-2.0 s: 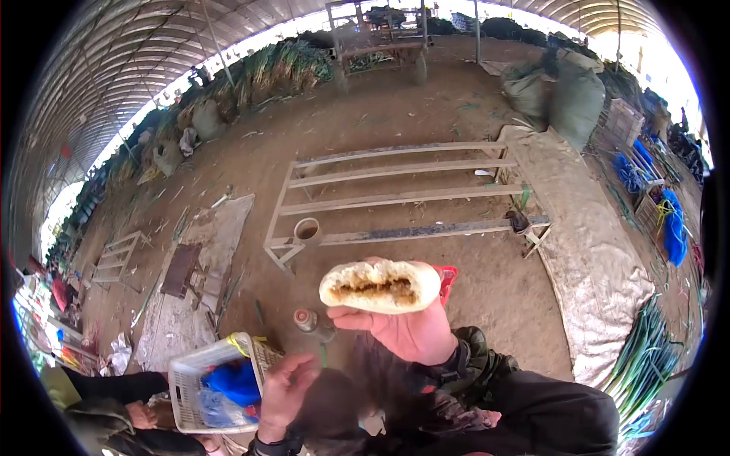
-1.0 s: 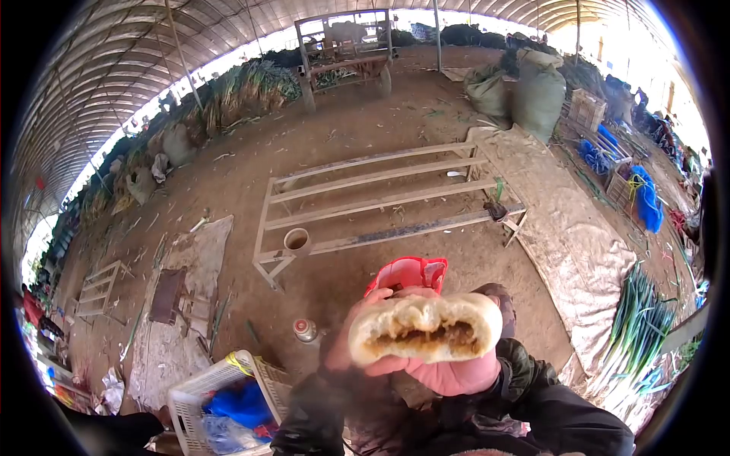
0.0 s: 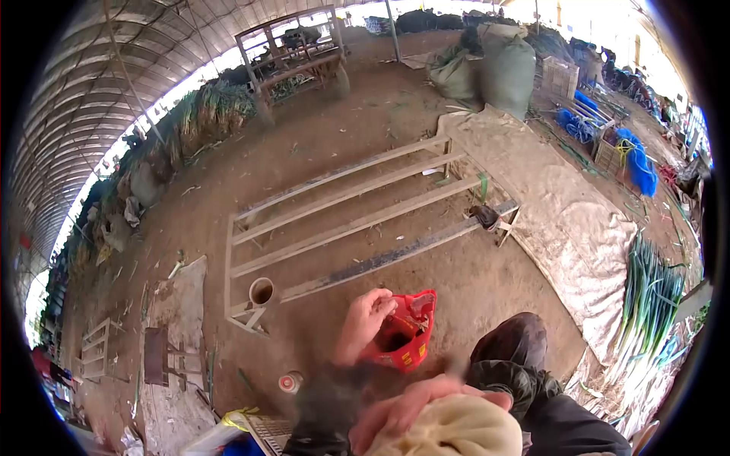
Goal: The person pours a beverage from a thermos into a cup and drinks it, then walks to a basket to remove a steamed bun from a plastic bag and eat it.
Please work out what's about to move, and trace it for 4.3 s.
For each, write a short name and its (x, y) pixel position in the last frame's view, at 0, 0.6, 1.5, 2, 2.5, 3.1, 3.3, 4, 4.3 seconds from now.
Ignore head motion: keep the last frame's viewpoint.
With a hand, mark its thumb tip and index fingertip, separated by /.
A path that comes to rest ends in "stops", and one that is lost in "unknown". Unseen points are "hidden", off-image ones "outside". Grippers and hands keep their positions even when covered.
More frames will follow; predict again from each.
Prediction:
steamed bun with filling: (454, 431) (493, 438) (595, 364) (610, 342) (584, 282) (448, 231) (434, 240) (423, 255) (420, 257)
left hand: (390, 299)/(391, 295) (391, 305)/(391, 301) (409, 316)/(410, 301) (420, 314)/(417, 300) (429, 309)/(428, 298) (423, 322)/(419, 312) (416, 325)/(413, 312) (431, 328)/(426, 321) (430, 330)/(426, 322)
right hand: (530, 401)/(400, 439) (563, 408)/outside (645, 346)/(623, 316) (640, 341)/(616, 298) (626, 284)/(566, 228) (490, 222)/(443, 213) (471, 230)/(427, 226) (461, 240)/(416, 239) (460, 240)/(414, 239)

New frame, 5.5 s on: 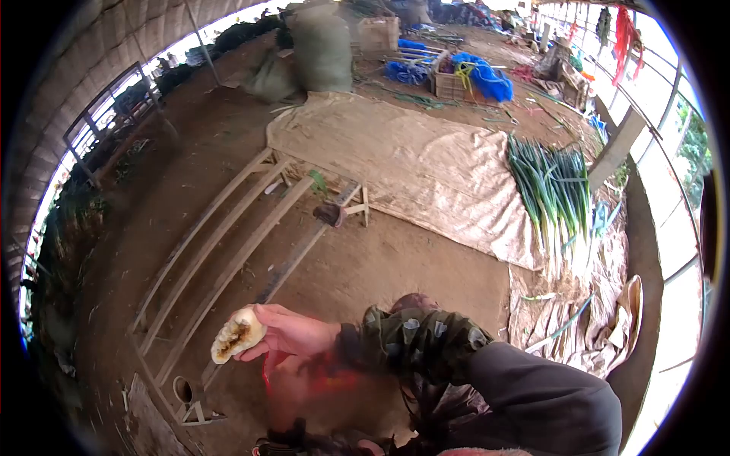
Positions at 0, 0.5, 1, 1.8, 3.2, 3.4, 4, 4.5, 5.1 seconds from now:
steamed bun with filling: (237, 335) (249, 332) (261, 324) (259, 330) (265, 315) (265, 314) (290, 247) (284, 298) (299, 359)
left hand: (303, 366)/(306, 358) (310, 371)/(313, 364) (331, 382)/(325, 380) (348, 390)/(332, 391) (351, 397)/(344, 378) (351, 399)/(339, 373) (352, 399)/(346, 379) (351, 399)/(343, 380) (346, 396)/(339, 382)
right hand: (256, 305)/(227, 320) (264, 303)/(240, 326) (278, 299)/(250, 320) (276, 302)/(248, 325) (287, 284)/(254, 302) (288, 282)/(255, 302) (349, 213)/(279, 230) (340, 248)/(268, 271) (338, 297)/(258, 334)

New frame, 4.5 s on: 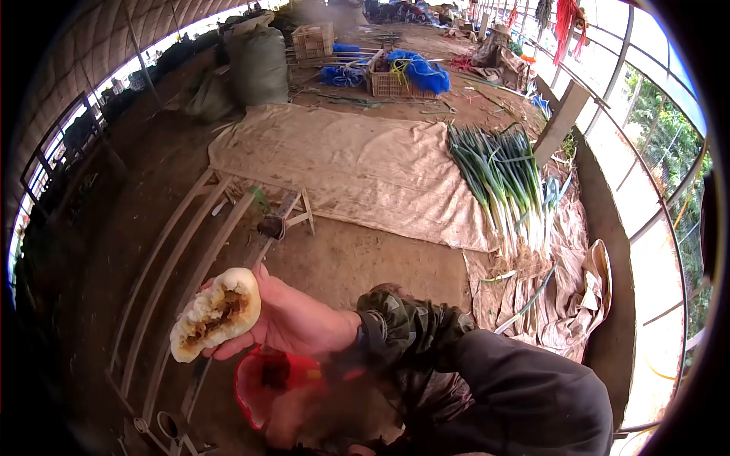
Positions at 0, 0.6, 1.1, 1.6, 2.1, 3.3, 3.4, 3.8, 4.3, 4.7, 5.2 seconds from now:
steamed bun with filling: (216, 315) (246, 373) outside outside (220, 452) (205, 443) (205, 441) (223, 415) (219, 333) stops
left hand: (323, 408)/(311, 390) (318, 406)/(308, 392) (320, 408)/(307, 397) (319, 410)/(308, 400) (313, 408)/(308, 400) (302, 408)/(299, 403) (302, 408)/(300, 403) (308, 406)/(304, 399) (312, 408)/(305, 397) (316, 408)/(305, 395) (307, 395)/(305, 394)
right hand: (259, 259)/(199, 290) (268, 307)/(204, 353) outside (247, 443)/outside outside (212, 428)/outside (209, 423)/outside (218, 375)/(192, 411) (226, 304)/(197, 337) (233, 298)/(195, 335) (230, 300)/(194, 341)

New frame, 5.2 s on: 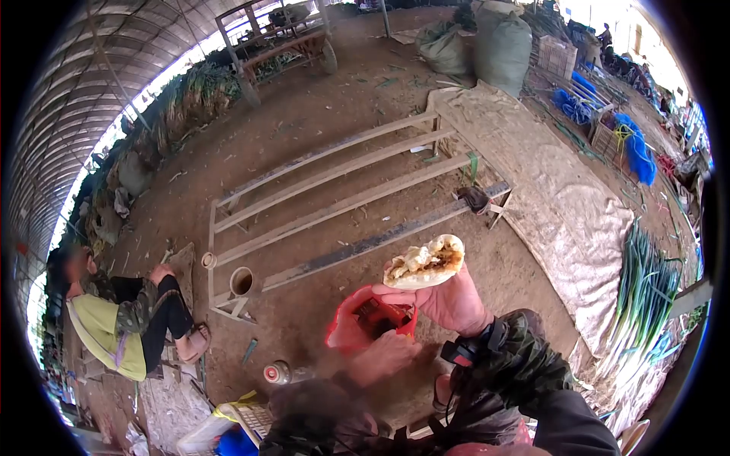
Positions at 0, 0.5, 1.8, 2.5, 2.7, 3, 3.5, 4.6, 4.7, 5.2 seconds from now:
steamed bun with filling: (424, 263) (421, 265) (413, 270) (412, 270) (412, 269) (413, 269) (414, 268) (428, 277) (432, 293) (444, 416)
left hand: (411, 356)/(410, 354) (410, 353)/(426, 338) (400, 368)/(406, 351) (400, 369)/(406, 352) (400, 369)/(406, 352) (399, 368)/(406, 352) (401, 368)/(409, 351) (396, 368)/(403, 351) (401, 364)/(409, 348) (396, 371)/(401, 357)
right hand: (461, 239)/(396, 248) (455, 243)/(395, 250) (446, 245)/(388, 255) (449, 246)/(390, 253) (451, 246)/(391, 253) (449, 246)/(391, 253) (449, 245)/(393, 252) (455, 251)/(398, 253) (461, 262)/(404, 268) (514, 361)/(392, 410)

